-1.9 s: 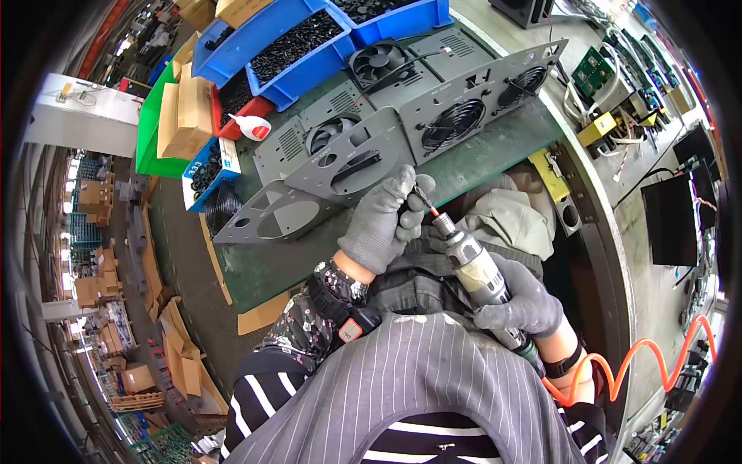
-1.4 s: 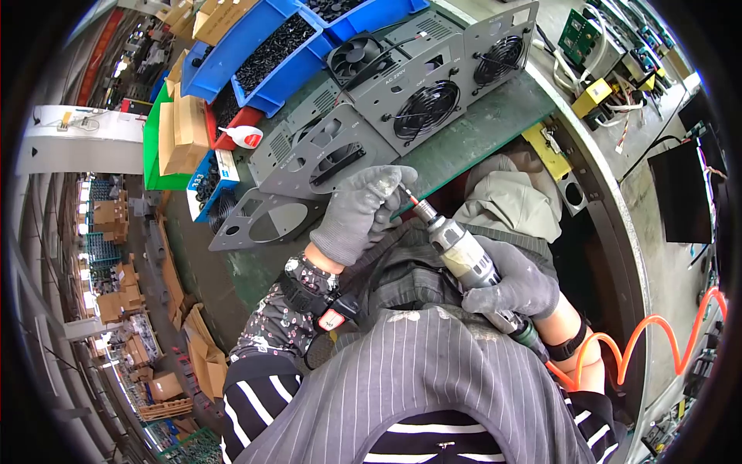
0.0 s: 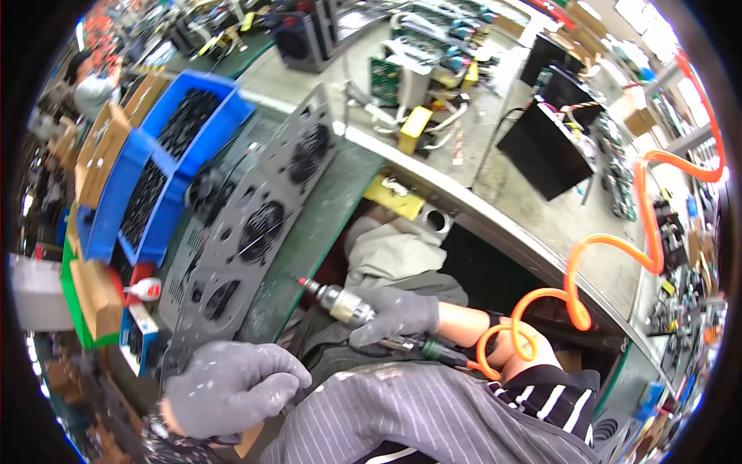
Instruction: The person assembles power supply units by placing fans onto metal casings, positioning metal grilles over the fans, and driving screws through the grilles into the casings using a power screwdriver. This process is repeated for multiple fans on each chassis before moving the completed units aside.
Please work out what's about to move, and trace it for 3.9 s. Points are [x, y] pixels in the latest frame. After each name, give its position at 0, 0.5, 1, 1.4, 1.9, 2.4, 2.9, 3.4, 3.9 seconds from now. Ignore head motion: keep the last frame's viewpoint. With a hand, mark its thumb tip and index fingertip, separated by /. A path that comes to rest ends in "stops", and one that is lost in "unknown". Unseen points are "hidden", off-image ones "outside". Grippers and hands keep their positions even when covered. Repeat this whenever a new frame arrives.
pneumatic power screwdriver: [362, 316] [362, 317] [364, 322] [360, 328] [375, 330] [379, 271] [372, 262] [376, 299] [364, 308]
left hand: [286, 384]/[294, 384] [268, 307]/[284, 296] [260, 302]/[273, 300] [256, 280]/[276, 273] [277, 286]/[291, 294] [223, 232]/[206, 210] [246, 231]/[232, 232] [264, 325]/[280, 307] [263, 296]/[284, 285]
right hand: [356, 344]/[348, 317] [353, 344]/[352, 323] [374, 356]/[349, 323] [371, 369]/[346, 332] [389, 367]/[359, 338] [375, 296]/[358, 270] [367, 279]/[360, 263] [374, 324]/[356, 292] [358, 341]/[357, 310]

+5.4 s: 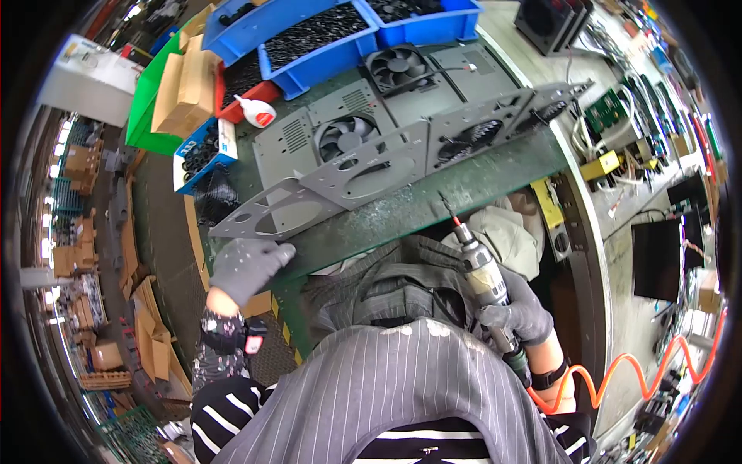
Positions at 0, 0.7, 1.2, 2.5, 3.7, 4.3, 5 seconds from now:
pneumatic power screwdriver: [487, 282] [493, 270] [479, 281] [493, 309] [518, 230] stops
black cooling fan: [345, 140] [345, 140] [345, 140] [345, 140] [345, 140] [356, 114] [402, 161]
black wire fan grille: hidden hidden hidden [416, 226] [425, 155] [427, 145] [431, 151]
left hand: [289, 253]/[279, 257] [267, 226]/[254, 211] [185, 214]/[174, 205] [410, 237]/[384, 251] [278, 185]/[296, 183] [336, 101]/[323, 106] [413, 133]/[413, 161]
right hand: [483, 323]/[468, 277] [494, 307]/[483, 267] [480, 312]/[474, 273] [495, 359]/[468, 303] [525, 274]/[499, 227] [519, 283]/[498, 229] [521, 277]/[504, 228]

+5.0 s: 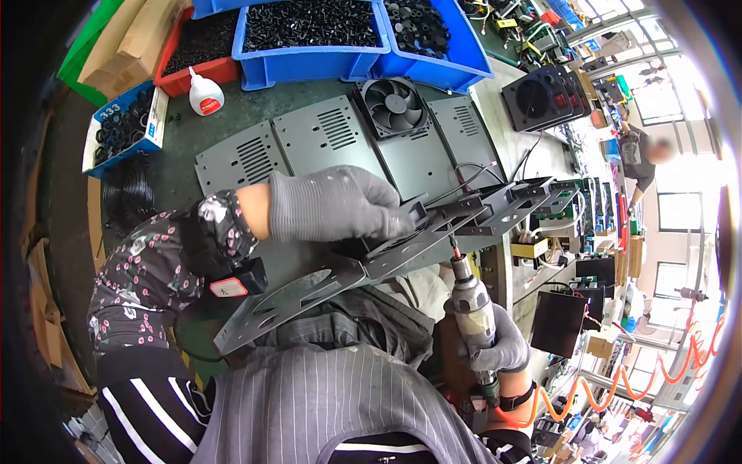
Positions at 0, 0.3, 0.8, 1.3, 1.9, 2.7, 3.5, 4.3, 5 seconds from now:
pneumatic power screwdriver: [475, 321] [476, 320] [478, 319] [426, 317] [420, 346] [440, 367] [446, 385] [483, 396] [480, 371]
black wire fan grille: [427, 246] [427, 245] [425, 241] [401, 237] stops
left hand: [418, 225]/[393, 238] [418, 216]/[401, 229] [421, 229]/[411, 232] [373, 237]/[355, 226] [329, 163]/[349, 154] [416, 224]/[419, 222] [419, 277]/[423, 256] [518, 309]/[478, 286] [432, 287]/[416, 210]
right hand: [475, 366]/[454, 309] [475, 367]/[453, 311] [474, 362]/[456, 307] [421, 344]/[404, 306] [415, 382]/[390, 324] [430, 423]/[407, 349] [439, 435]/[408, 371] [487, 437]/[441, 382] [484, 410]/[455, 347]

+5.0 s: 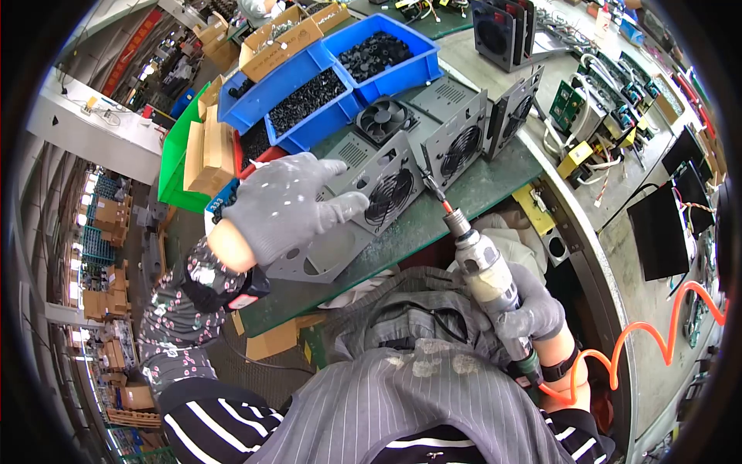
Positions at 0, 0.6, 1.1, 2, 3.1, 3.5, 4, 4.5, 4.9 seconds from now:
pneumatic power screwdriver: [492, 283] [448, 294] [441, 294] [437, 290] [457, 281] [460, 287] [471, 284] [456, 299] [461, 304]
left hand: [354, 193]/[337, 159] [334, 207]/[340, 199] [348, 200]/[339, 197] [338, 201]/[340, 194] [389, 257]/[411, 261] [384, 246]/[404, 243] [382, 240]/[400, 237] [375, 229]/[399, 240] [386, 234]/[400, 253]
right hand: [503, 330]/[464, 266] [443, 329]/[424, 290] [437, 336]/[418, 299] [428, 314]/[416, 289] [446, 311]/[448, 287] [451, 312]/[449, 291] [468, 312]/[456, 285] [459, 331]/[443, 306] [464, 342]/[442, 309]

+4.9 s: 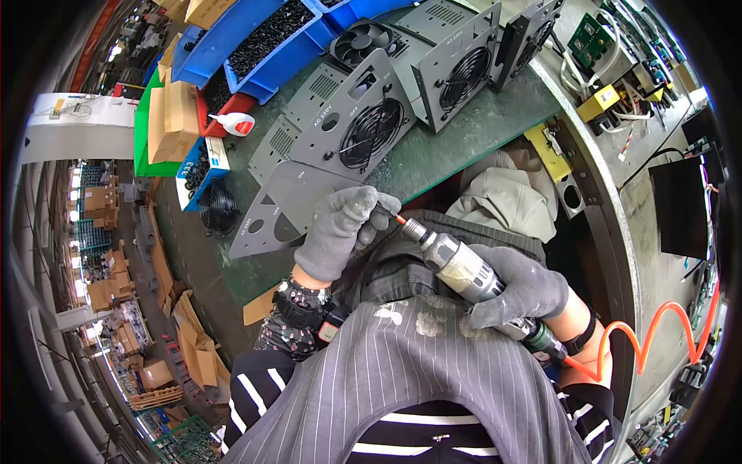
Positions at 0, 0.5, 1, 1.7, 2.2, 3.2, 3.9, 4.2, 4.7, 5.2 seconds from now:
pneumatic power screwdriver: [471, 276] [469, 281] [449, 249] [442, 245] [463, 249] [484, 258] [477, 265] [481, 265] [492, 209] [483, 193]
left hand: [372, 188]/[392, 206] [367, 183]/[395, 203] [289, 144]/[275, 113] [338, 128]/[299, 137] [371, 233]/[394, 219] [375, 193]/[393, 176] [383, 163]/[405, 176] [392, 169]/[411, 182] [334, 114]/[310, 60] [351, 127]/[338, 123]
right hand: [475, 329]/[446, 278] [467, 325]/[443, 281] [444, 288]/[431, 250] [434, 285]/[424, 246] [451, 287]/[441, 247] [476, 299]/[462, 259] [473, 307]/[450, 264] [479, 307]/[457, 265] [482, 241]/[475, 208] [479, 221]/[476, 205]

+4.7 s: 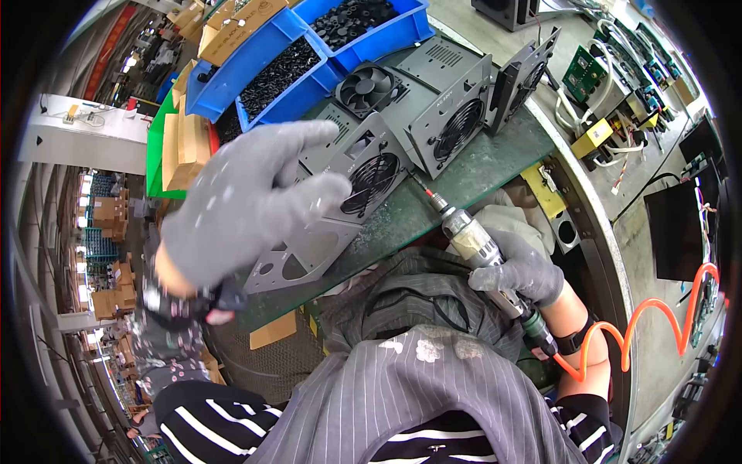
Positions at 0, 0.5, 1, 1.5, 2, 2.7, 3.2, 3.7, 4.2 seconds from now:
pneumatic power screwdriver: [481, 253] [474, 238] [471, 274] [452, 294] [418, 325] [415, 319] [426, 298] [452, 292] [440, 305]
left hand: [334, 183]/[313, 123] [352, 183]/[341, 176] [348, 322]/[360, 317] [336, 245]/[371, 250] [337, 250]/[361, 246] [332, 310]/[333, 310] [338, 270]/[322, 271] [236, 265]/[208, 249] [208, 252]/[201, 245]
right hand: [470, 284]/[467, 252] [468, 266]/[468, 248] [461, 312]/[460, 280] [444, 331]/[439, 291] [413, 373]/[410, 322] [365, 337]/[354, 297] [369, 315]/[361, 288] [454, 323]/[451, 285] [440, 336]/[437, 297]

